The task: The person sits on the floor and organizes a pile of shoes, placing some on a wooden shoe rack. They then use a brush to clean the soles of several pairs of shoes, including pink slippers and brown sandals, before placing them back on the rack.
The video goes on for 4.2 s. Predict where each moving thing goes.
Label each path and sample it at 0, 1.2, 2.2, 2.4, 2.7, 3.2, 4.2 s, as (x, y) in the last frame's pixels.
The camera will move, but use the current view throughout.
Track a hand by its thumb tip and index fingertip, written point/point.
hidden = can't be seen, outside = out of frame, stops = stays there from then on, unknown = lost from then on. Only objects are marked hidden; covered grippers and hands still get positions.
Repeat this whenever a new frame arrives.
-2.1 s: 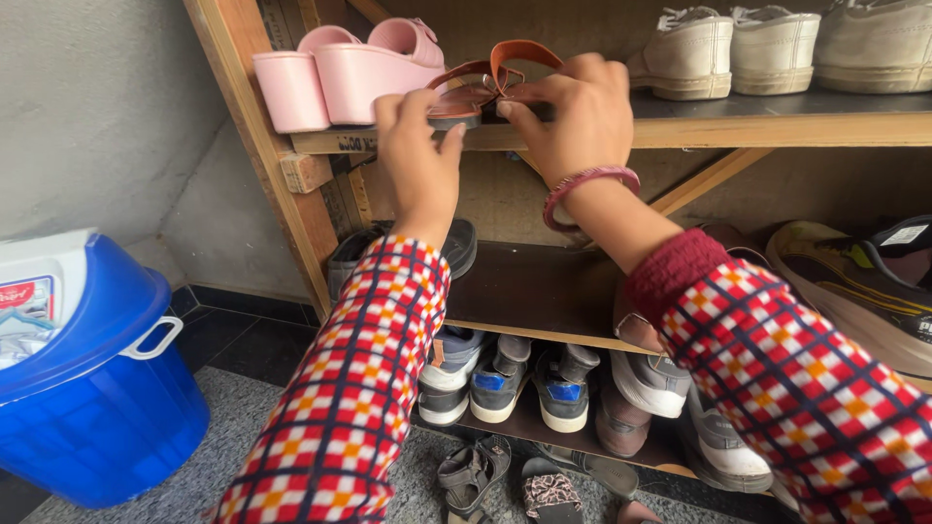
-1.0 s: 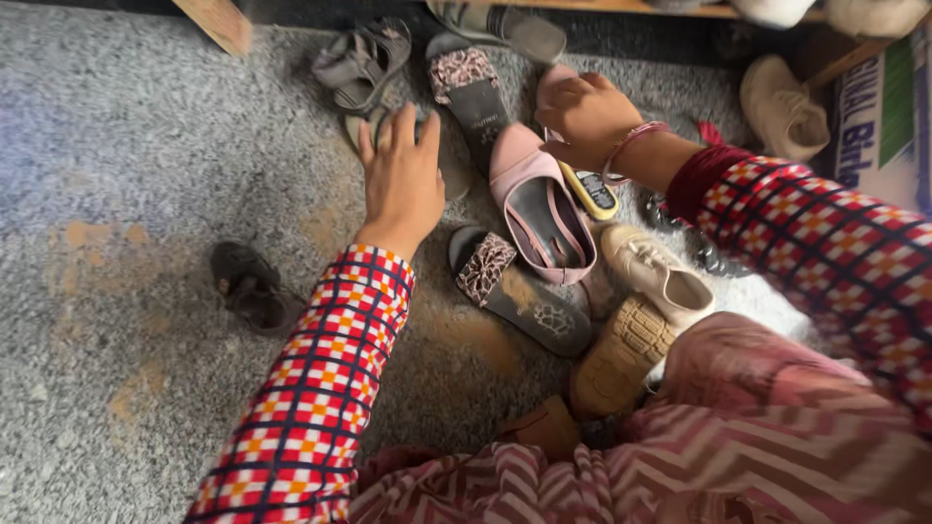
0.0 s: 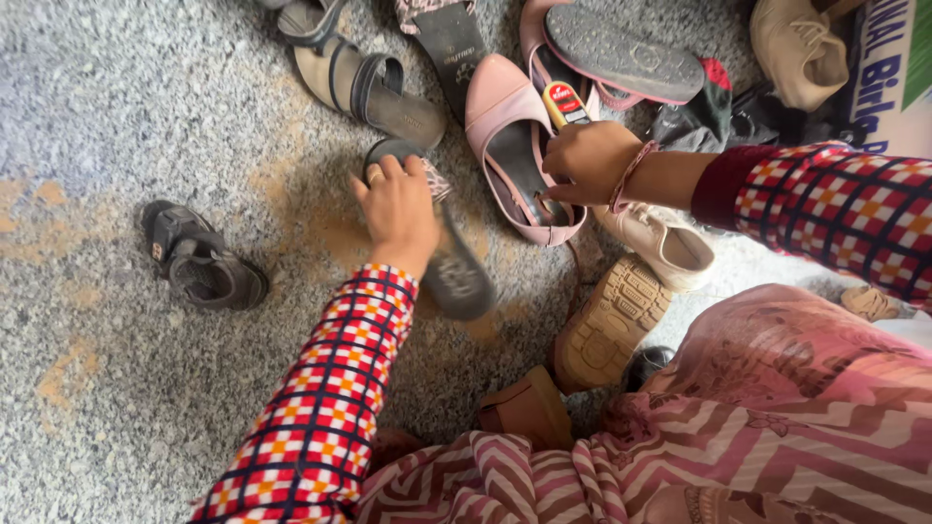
pink pointed flat shoe: (520, 150) (492, 186) (462, 156) (449, 164) (477, 166) (475, 172) (495, 193)
yellow shoe brush with red label: (574, 119) (581, 118) (580, 85) (626, 7) (535, 100) (560, 73) (504, 147)
leopard-print slide sandal: (433, 230) (404, 232) stops
left hand: (419, 201)/(408, 166) (503, 169)/(505, 172) (402, 166)/(423, 142) (416, 170)/(429, 148) (444, 167)/(460, 146) (448, 162)/(476, 157) (519, 262)/(504, 243)
right hand: (553, 200)/(566, 183) (595, 152)/(587, 87) (594, 130)/(592, 67) (608, 45)/outside (543, 133)/(539, 68) (572, 101)/(566, 39) (530, 172)/(489, 143)

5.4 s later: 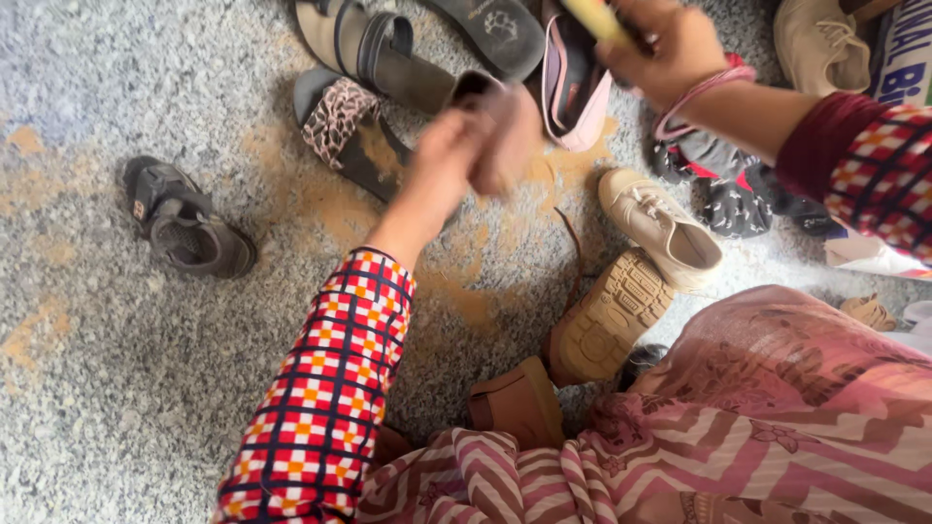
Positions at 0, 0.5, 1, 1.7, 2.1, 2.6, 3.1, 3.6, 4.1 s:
pink pointed flat shoe: (498, 131) (431, 155) (408, 173) (410, 181) (370, 169) (398, 136) (414, 141) (436, 161) (376, 217)
yellow shoe brush with red label: (600, 20) (466, 140) (391, 171) (421, 181) (407, 166) (514, 117) (500, 169) (507, 123) (433, 167)
left hand: (478, 127)/(494, 132) (397, 147)/(418, 121) (363, 172)/(382, 147) (370, 182)/(381, 159) (335, 195)/(366, 171) (363, 116)/(371, 117) (477, 183)/(442, 155) (442, 181)/(442, 176) (344, 229)/(357, 226)
right hand: (604, 50)/(612, 10) (499, 182)/(483, 127) (427, 214)/(429, 188) (443, 225)/(435, 174) (422, 203)/(409, 153) (513, 134)/(517, 99) (505, 185)/(504, 152) (512, 154)/(519, 101) (449, 205)/(437, 148)

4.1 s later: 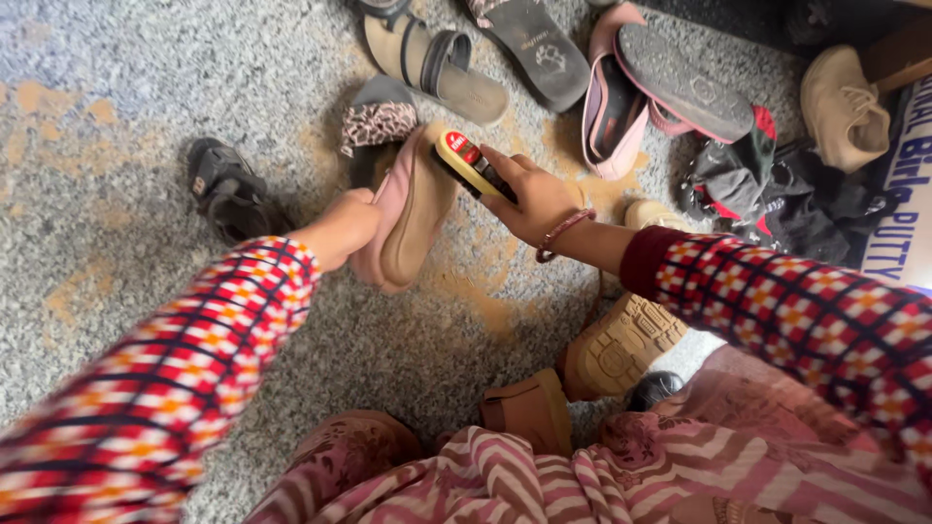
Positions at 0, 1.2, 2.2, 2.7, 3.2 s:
pink pointed flat shoe: (408, 207) (379, 202) (383, 201) (390, 175) (354, 88)
yellow shoe brush with red label: (473, 166) (407, 182) (427, 172) (507, 132) (493, 148)
left hand: (376, 214)/(388, 214) (353, 264)/(314, 210) (356, 269)/(319, 223) (341, 188)/(349, 197) (288, 107)/(340, 126)
right hand: (488, 201)/(485, 146) (423, 212)/(406, 193) (437, 189)/(447, 184) (502, 152)/(511, 123) (560, 133)/(599, 90)

